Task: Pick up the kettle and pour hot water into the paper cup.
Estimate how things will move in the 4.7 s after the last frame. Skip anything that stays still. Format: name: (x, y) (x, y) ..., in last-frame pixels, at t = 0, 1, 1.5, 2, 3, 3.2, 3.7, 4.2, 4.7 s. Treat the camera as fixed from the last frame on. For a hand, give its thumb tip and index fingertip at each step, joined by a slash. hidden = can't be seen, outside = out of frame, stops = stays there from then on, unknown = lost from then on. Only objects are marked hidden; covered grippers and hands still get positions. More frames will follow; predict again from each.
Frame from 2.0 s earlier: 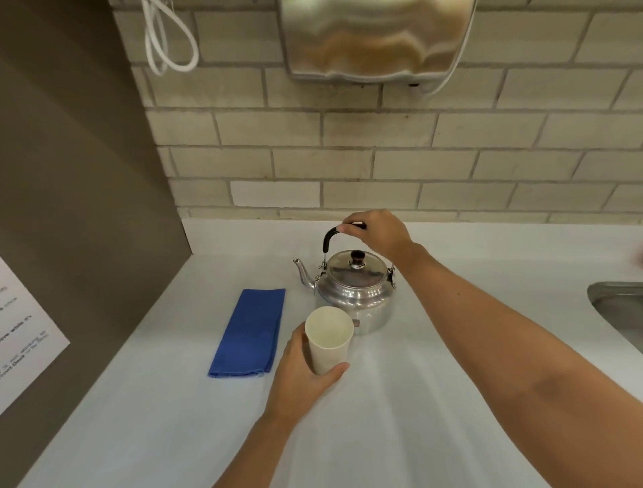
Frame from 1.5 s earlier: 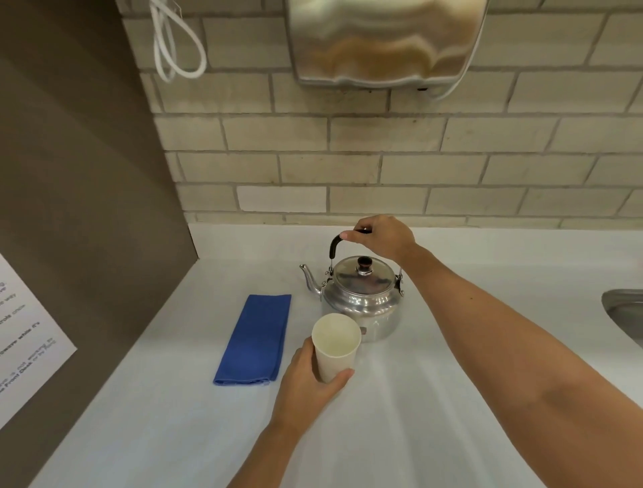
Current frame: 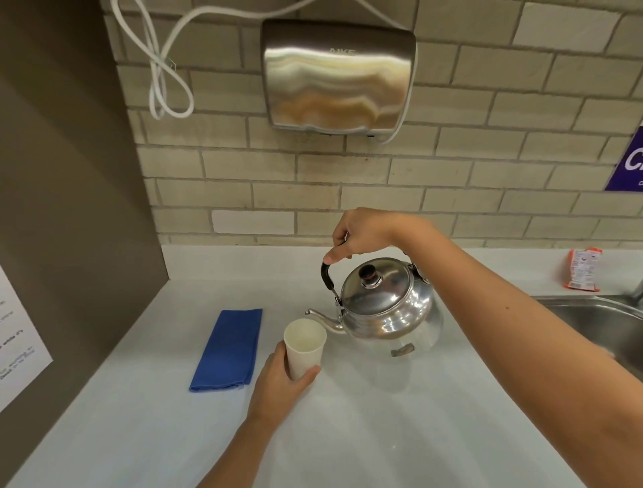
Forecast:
right hand: (321, 258)/(348, 256) (319, 265)/(351, 251) (316, 269)/(348, 258) (319, 269)/(348, 258) (318, 268)/(346, 258) (317, 268)/(346, 258) (313, 267)/(341, 258) (309, 268)/(338, 258) (307, 269)/(335, 258)

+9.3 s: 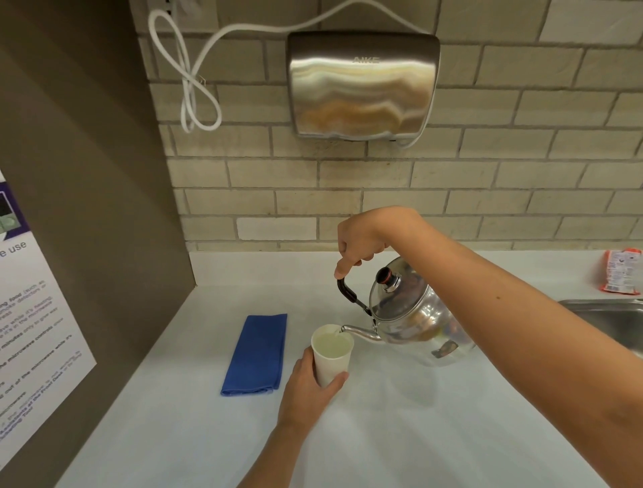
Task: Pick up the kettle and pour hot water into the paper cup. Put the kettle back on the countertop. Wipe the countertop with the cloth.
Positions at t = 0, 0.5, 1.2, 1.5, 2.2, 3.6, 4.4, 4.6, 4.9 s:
silver kettle with black handle: (418, 308) (418, 308) (423, 318) (422, 315) (357, 299) (349, 308) stops
left hand: (348, 374)/(322, 343) (348, 374)/(323, 344) (348, 374)/(323, 345) (348, 374)/(322, 346) (349, 375)/(323, 345) (351, 379)/(324, 346) (284, 351)/(286, 338) (275, 336)/(268, 323) (285, 338)/(270, 320)
right hand: (334, 273)/(360, 262) (334, 274)/(359, 262) (352, 275)/(381, 268) (370, 255)/(399, 256) (332, 248)/(354, 257) (336, 249)/(349, 245) (364, 425)/(382, 392) stops

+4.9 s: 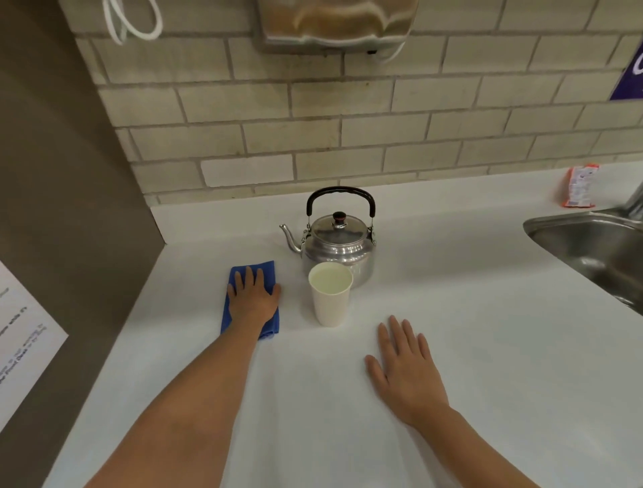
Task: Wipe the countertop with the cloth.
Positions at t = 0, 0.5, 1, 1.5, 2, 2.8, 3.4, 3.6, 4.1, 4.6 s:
folded blue cloth: (250, 300) (238, 323) (234, 338) (228, 355) (252, 368) (262, 406) (348, 404) (347, 406) (407, 365) (407, 340)
left hand: (276, 284)/(256, 268) (266, 312)/(271, 287) (259, 320)/(265, 297) (251, 334)/(248, 308) (276, 341)/(262, 315) (288, 377)/(279, 344) (313, 344)/(297, 323) (263, 342)/(253, 324) (269, 346)/(253, 328) (269, 348)/(254, 327)
right hand: (369, 353)/(382, 318) (368, 351)/(381, 317) (369, 351)/(381, 319) (371, 353)/(381, 320) (376, 345)/(375, 312) (375, 345)/(374, 311) (371, 341)/(370, 308) (316, 376)/(313, 341) (378, 350)/(373, 317) (382, 326)/(369, 302)

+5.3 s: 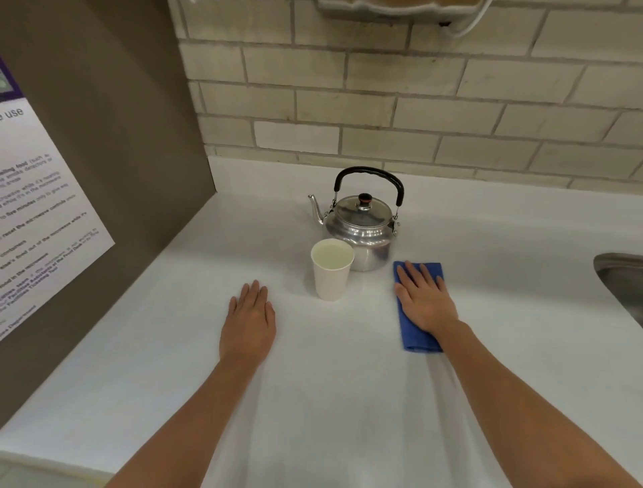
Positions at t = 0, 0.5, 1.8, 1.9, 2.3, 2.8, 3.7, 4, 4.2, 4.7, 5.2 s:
folded blue cloth: (423, 306) (416, 315) (335, 371) (344, 370) (355, 364) (385, 360) (267, 365) (256, 312) (262, 328) (254, 290) (263, 276)
left hand: (264, 301)/(261, 282) (263, 302)/(260, 282) (264, 302)/(261, 283) (264, 304)/(262, 282) (263, 310)/(264, 284) (260, 311)/(263, 285) (290, 334)/(273, 301) (274, 286)/(265, 264) (285, 304)/(285, 278) (276, 267)/(273, 247) (282, 256)/(280, 239)
right hand: (398, 285)/(400, 265) (390, 293)/(391, 271) (304, 350)/(311, 314) (320, 347)/(322, 313) (327, 334)/(347, 305) (359, 330)/(382, 305) (356, 317)/(359, 295) (357, 317)/(357, 293) stops

